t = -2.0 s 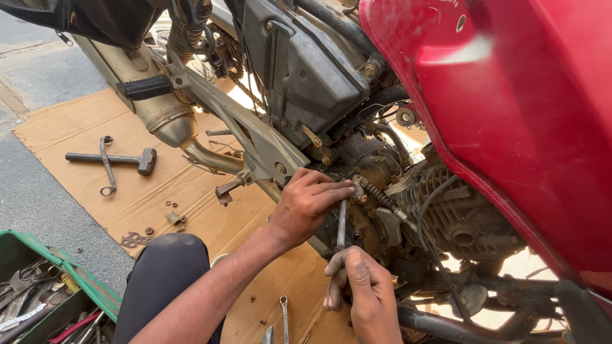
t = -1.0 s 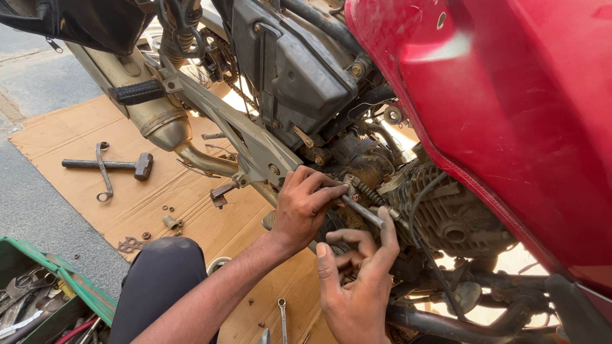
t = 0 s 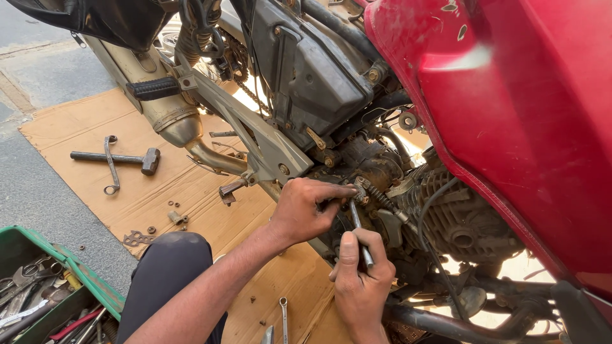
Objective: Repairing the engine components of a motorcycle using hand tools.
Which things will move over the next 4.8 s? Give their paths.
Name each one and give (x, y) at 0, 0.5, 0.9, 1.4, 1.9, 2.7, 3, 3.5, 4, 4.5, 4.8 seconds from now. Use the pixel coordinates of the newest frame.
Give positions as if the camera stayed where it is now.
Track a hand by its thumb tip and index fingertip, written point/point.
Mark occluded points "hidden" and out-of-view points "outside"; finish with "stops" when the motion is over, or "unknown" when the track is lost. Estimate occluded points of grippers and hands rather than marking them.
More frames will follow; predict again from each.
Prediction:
slim steel spanner with a round handle: (361, 233) (343, 237) (334, 232) (344, 223) (343, 217) (336, 221) (326, 246) hidden hidden hidden hidden
left hand: (339, 202)/(354, 192) (344, 182)/(334, 189) (353, 208)/(342, 195) (347, 201)/(348, 192) (350, 236)/(347, 191) (340, 228)/(348, 191) (354, 216)/(347, 179) (353, 215)/(349, 184) (351, 213)/(352, 188) (352, 212)/(349, 191) (364, 214)/(352, 179)
right hand: (347, 237)/(344, 242) (321, 249)/(332, 269) (305, 255)/(312, 267) (346, 241)/(332, 246) (340, 238)/(322, 238) (322, 231)/(323, 222) (316, 237)/(321, 223) (318, 253)/(327, 261) (319, 238)/(338, 236) (321, 235)/(342, 235) (305, 245)/(322, 233)

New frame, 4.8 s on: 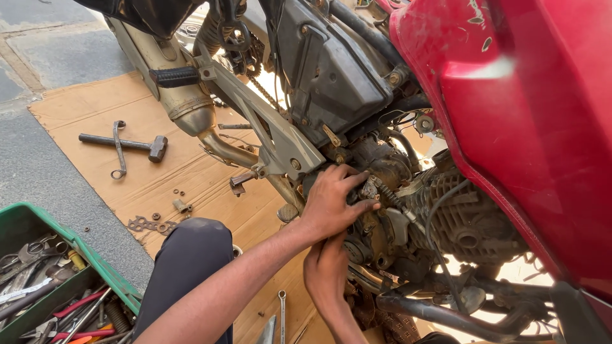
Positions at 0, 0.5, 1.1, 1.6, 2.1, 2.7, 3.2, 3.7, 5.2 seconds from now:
slim steel spanner with a round handle: hidden (327, 231) (341, 221) (351, 222) (360, 229) (354, 228) (348, 221) (344, 223) (365, 231)
left hand: (376, 208)/(366, 175) (372, 207)/(371, 178) (364, 198)/(365, 175) (357, 202)/(350, 191) (366, 204)/(360, 199) (366, 203)/(357, 200) (356, 215)/(351, 201) (350, 201)/(348, 188) (362, 199)/(344, 215)
right hand: (317, 235)/(332, 226) (314, 240)/(313, 248) (333, 235)/(323, 249) (354, 231)/(335, 235) (367, 232)/(348, 240) (360, 221)/(343, 232) (339, 230)/(333, 231) (344, 232)/(328, 244) (363, 208)/(355, 218)

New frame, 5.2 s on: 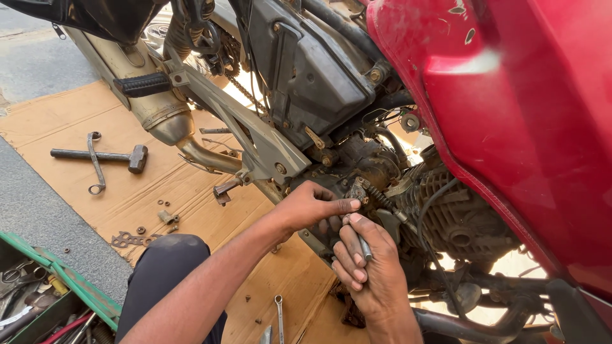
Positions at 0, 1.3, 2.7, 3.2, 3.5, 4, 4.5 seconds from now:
slim steel spanner with a round handle: (361, 239) (348, 228) (341, 218) (342, 220) (341, 218) (343, 227) (340, 224)
left hand: (356, 205)/(339, 221) (349, 217)/(345, 214) (348, 201)/(340, 204) (346, 206)/(341, 205) (345, 205)/(341, 206) (346, 217)/(336, 212) (347, 215)/(338, 214)
right hand: (357, 215)/(349, 227) (352, 232)/(333, 241) (341, 220)/(323, 234) (336, 219)/(330, 222) (337, 220)/(334, 222) (338, 223)/(332, 211) (329, 230)/(316, 232)

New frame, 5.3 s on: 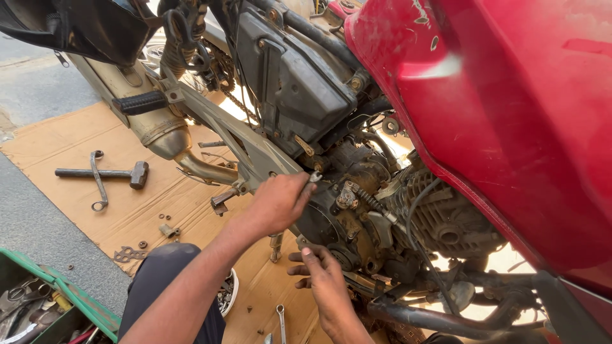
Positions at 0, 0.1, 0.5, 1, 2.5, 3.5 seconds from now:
slim steel spanner with a round handle: (304, 191) (312, 205) (313, 234) (322, 239) (335, 217) hidden
left hand: (314, 187)/(303, 192) (328, 201)/(317, 208) (337, 217)/(325, 211) (344, 215)/(329, 216) (341, 206)/(341, 198) (345, 208)/(343, 192)
right hand: (306, 248)/(297, 248) (310, 241)/(299, 243) (306, 247)/(296, 254) (321, 245)/(305, 258) (334, 222)/(319, 229) (320, 226)/(332, 218)

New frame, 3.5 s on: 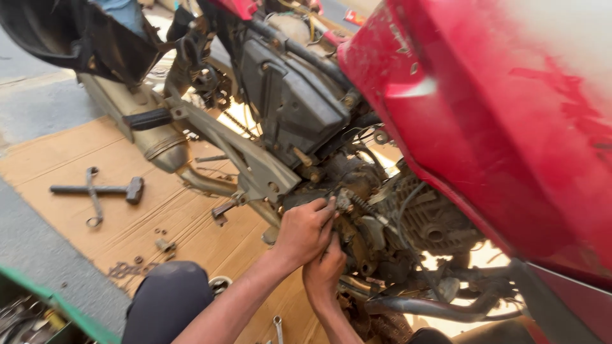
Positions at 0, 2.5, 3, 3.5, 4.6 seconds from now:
slim steel spanner with a round handle: hidden (290, 340) (278, 323) (270, 306) (269, 277)
left hand: (338, 214)/(336, 200) outside (318, 332)/(305, 334) (305, 316)/(292, 319) (306, 296)/(292, 296)

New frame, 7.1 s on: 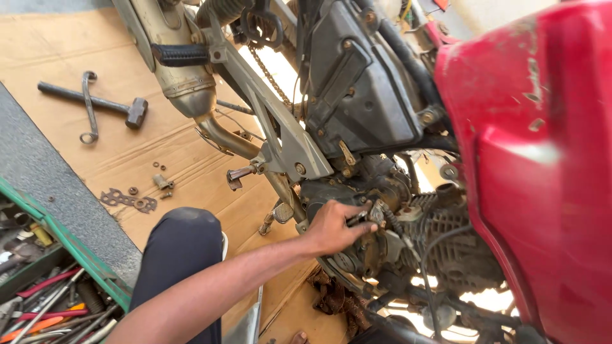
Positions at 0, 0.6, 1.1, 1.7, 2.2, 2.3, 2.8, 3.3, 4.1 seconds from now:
slim steel spanner with a round handle: (355, 220) outside outside (292, 325) (278, 287) (288, 298) (446, 272) (374, 259) (372, 252)
left hand: (375, 229)/(370, 205) (385, 222)/(375, 196) (360, 227)/(352, 213) (353, 225)/(347, 213) (337, 187)/(330, 184) (332, 178)/(327, 177) (320, 164)/(316, 165) (322, 174)/(319, 171) (325, 180)/(323, 175)
right hand: (465, 338)/(471, 324) outside (300, 289)/(309, 285) (276, 296)/(282, 290) (303, 281)/(303, 283) (332, 296)/(330, 292) (437, 276)/(422, 274) (398, 262)/(390, 263) (396, 264)/(391, 262)

